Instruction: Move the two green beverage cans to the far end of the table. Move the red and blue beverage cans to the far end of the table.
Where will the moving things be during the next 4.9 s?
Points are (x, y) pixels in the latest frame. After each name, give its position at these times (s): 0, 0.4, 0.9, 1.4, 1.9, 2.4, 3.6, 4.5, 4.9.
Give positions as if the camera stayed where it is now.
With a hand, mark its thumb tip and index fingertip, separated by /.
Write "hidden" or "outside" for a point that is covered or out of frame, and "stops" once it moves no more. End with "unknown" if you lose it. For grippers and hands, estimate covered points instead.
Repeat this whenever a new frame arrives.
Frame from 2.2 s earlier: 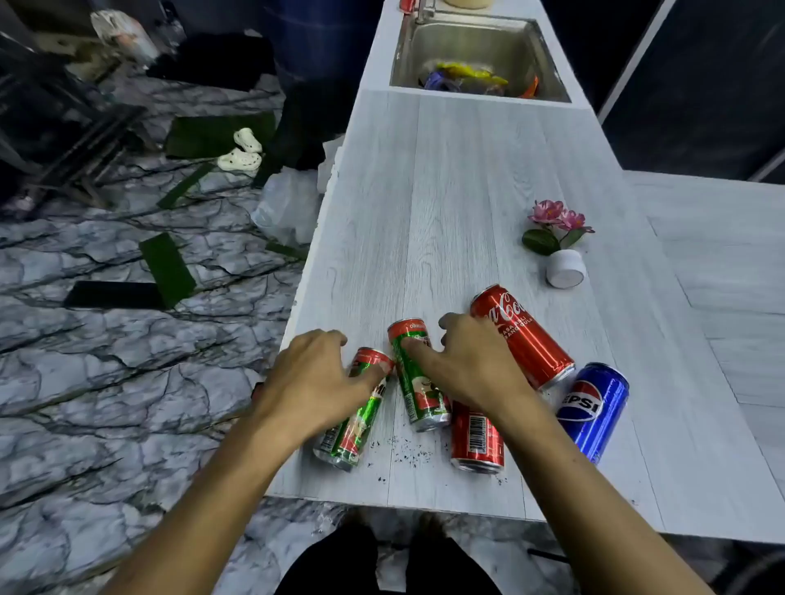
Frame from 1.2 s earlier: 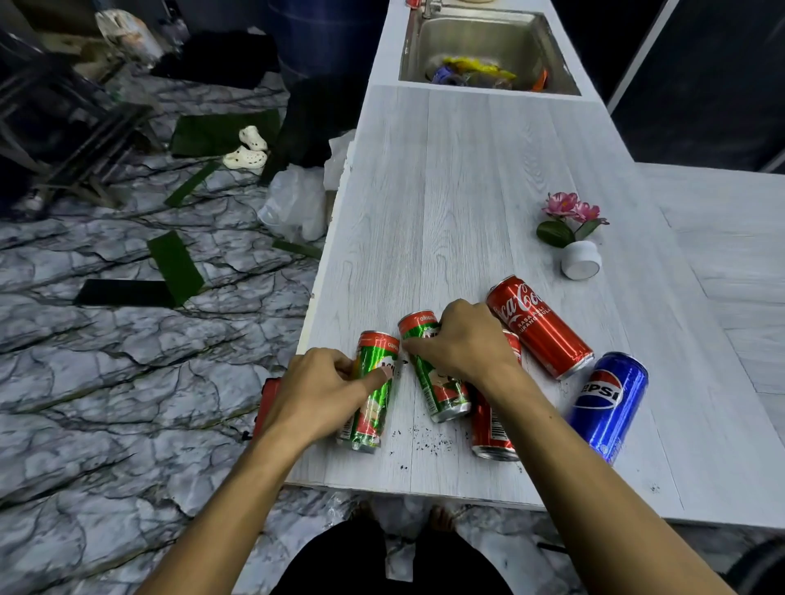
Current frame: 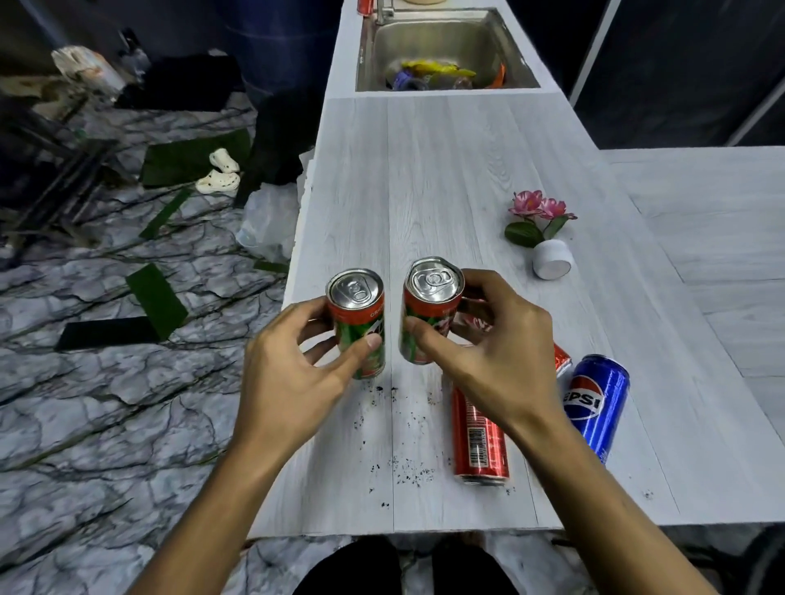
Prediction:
green Milo can: (358, 323) (469, 252) (628, 226) (697, 199) (704, 178) (695, 183) stops
green Milo can: (429, 310) (556, 240) (700, 232) (765, 216) (761, 186) (747, 189) (740, 191) stops
left hand: (381, 336)/(350, 299) (488, 270)/(457, 228) (655, 242)/(624, 198) (728, 206)/(690, 178) (735, 181)/(699, 160) (727, 185)/(691, 165) (713, 257)/(686, 219) (615, 351)/(588, 286) (566, 379)/(529, 317)
right hand: (414, 317)/(446, 276) (547, 248)/(576, 204) (705, 230)/(729, 198) (774, 204)/outside (769, 171)/outside (752, 174)/(772, 169) (756, 238)/(775, 215) (634, 357)/(665, 320) (600, 385)/(637, 371)

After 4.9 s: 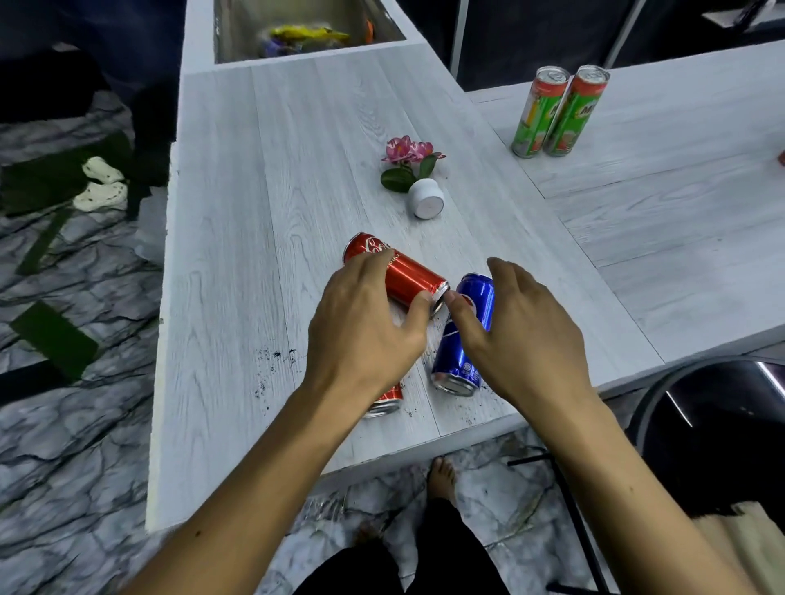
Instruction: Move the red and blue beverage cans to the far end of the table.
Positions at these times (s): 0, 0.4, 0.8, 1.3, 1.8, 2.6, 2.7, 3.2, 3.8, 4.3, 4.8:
red Coca-Cola can with barcode showing: (384, 395) (384, 395) (375, 359) (375, 359) (388, 363) (504, 220) (521, 196) (563, 143) (576, 107) (576, 109) (571, 112)
blue Pepsi can: (464, 335) (464, 335) (465, 331) (470, 336) (479, 332) (540, 244) (554, 225) (584, 181) (598, 134) stops
left hand: (426, 294)/(388, 247) (404, 323)/(350, 292) (401, 327)/(338, 305) (394, 332)/(356, 330) (410, 353)/(363, 305) (500, 273)/(446, 205) (513, 252)/(461, 184) (558, 188)/(519, 138) (580, 135)/(539, 101) (585, 129)/(543, 100) (588, 132)/(538, 100)
right hand: (455, 292)/(490, 276) (454, 309)/(503, 318) (450, 309)/(492, 332) (461, 318)/(488, 344) (463, 340)/(503, 311) (524, 257)/(576, 217) (538, 234)/(588, 198) (576, 185)/(615, 157) (592, 133)/(626, 115) stops

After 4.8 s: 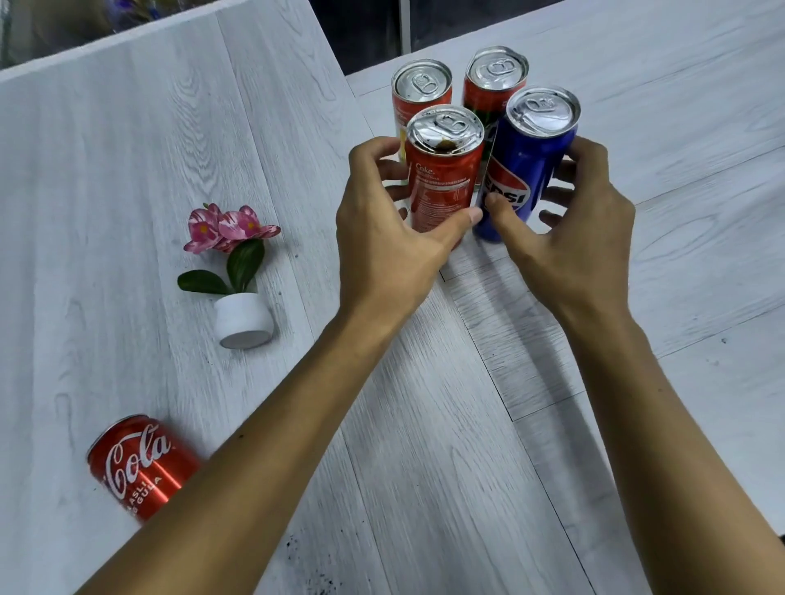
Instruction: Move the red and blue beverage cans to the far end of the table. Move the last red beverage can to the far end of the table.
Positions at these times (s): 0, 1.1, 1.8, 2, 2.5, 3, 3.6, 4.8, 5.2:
red Coca-Cola can: (150, 472) (150, 472) (150, 472) (150, 472) (157, 486) (158, 493) (189, 532) (548, 279) (549, 247)
left hand: (483, 199)/(394, 140) (194, 523)/(170, 431) outside/(29, 536) outside/(45, 534) outside/(66, 534) outside/(67, 535) outside/(100, 512) (421, 403)/(402, 307) (427, 376)/(411, 288)
right hand: (492, 192)/(555, 139) (231, 508)/(298, 411) (82, 555)/(148, 447) (95, 545)/(157, 447) (116, 535)/(178, 455) (126, 540)/(183, 470) (144, 583)/(216, 492) (500, 310)/(586, 250) (506, 272)/(581, 224)

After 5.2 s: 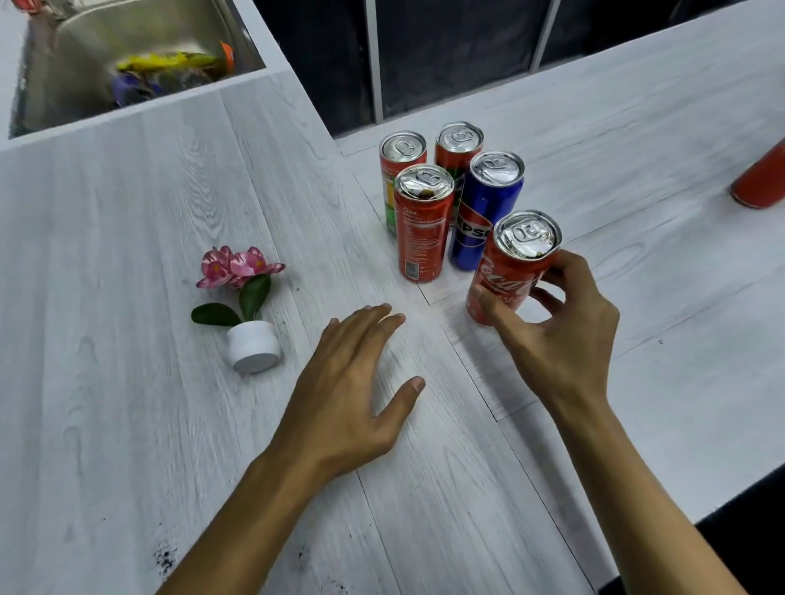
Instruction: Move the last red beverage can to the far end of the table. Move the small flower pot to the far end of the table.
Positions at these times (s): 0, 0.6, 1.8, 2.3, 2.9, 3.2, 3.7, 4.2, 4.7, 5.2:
small white pot with pink flowers: (253, 345) (253, 345) (253, 345) (253, 345) (253, 340) (255, 339) (276, 310) (312, 262) (334, 260) (333, 257)
left hand: (422, 379)/(403, 307) (425, 394)/(405, 323) (217, 516)/(211, 432) (169, 477)/(159, 402) (205, 429)/(196, 371) (202, 428)/(192, 371) (203, 419)/(197, 359) (231, 396)/(218, 340) (245, 384)/(231, 328) (251, 380)/(237, 324)
right hand: (480, 289)/(534, 250) (481, 291)/(534, 248) (255, 488)/(310, 385) (206, 431)/(265, 350) (205, 341)/(274, 331) (222, 342)/(259, 341) (241, 319)/(270, 293) (280, 262)/(307, 247) (308, 260)/(331, 251) (317, 271)/(354, 235)

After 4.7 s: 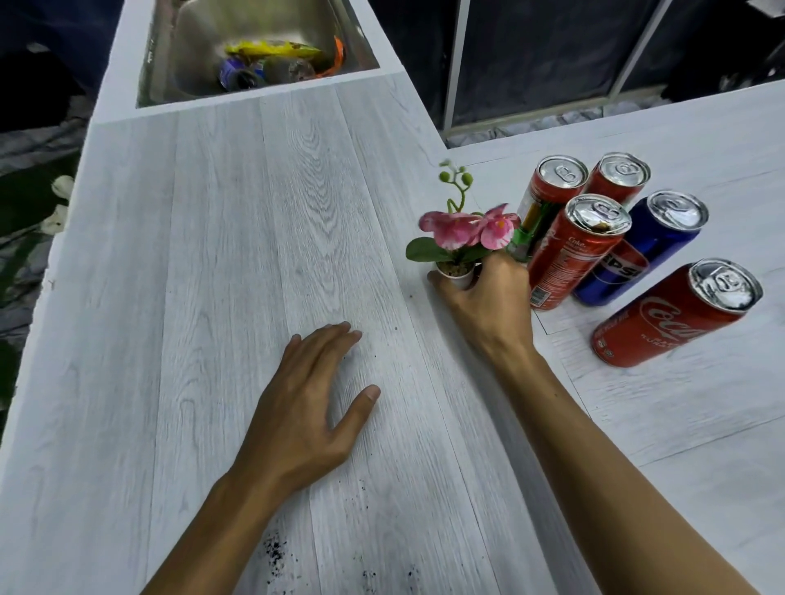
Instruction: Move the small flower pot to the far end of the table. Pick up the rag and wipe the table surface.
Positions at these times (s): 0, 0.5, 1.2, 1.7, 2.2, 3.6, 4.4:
left hand: (375, 389)/(359, 329) (385, 388)/(368, 327) (401, 391)/(390, 323) (476, 435)/(462, 356) (579, 554)/(581, 464) outside outside
right hand: (436, 271)/(456, 264) (443, 283)/(481, 251) (423, 374)/(438, 311) (501, 433)/(514, 361) (620, 561)/(650, 485) outside outside

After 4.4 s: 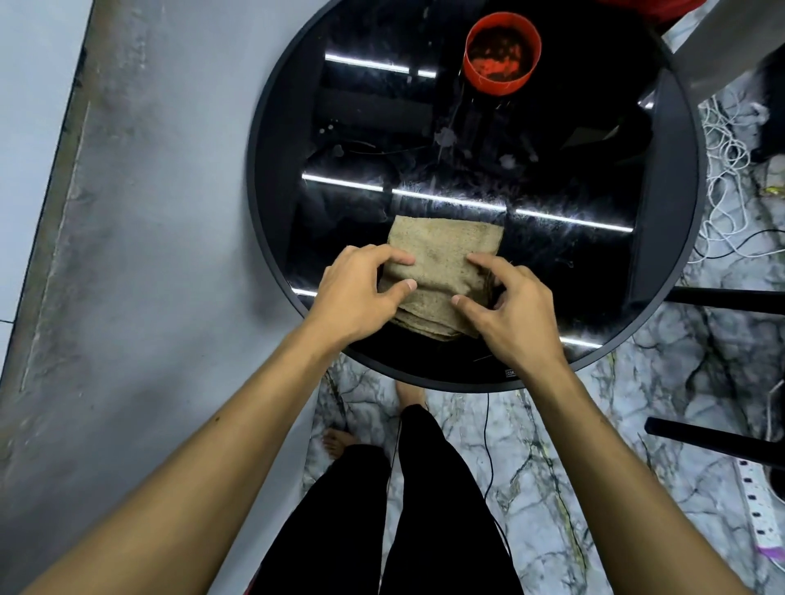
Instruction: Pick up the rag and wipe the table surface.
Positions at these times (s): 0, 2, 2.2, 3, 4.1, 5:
folded olive-brown rag: (442, 275) outside outside outside outside outside
left hand: (415, 281)/(414, 257) (25, 453)/outside outside outside outside outside
right hand: (454, 296)/(471, 252) (116, 402)/(48, 329) unknown

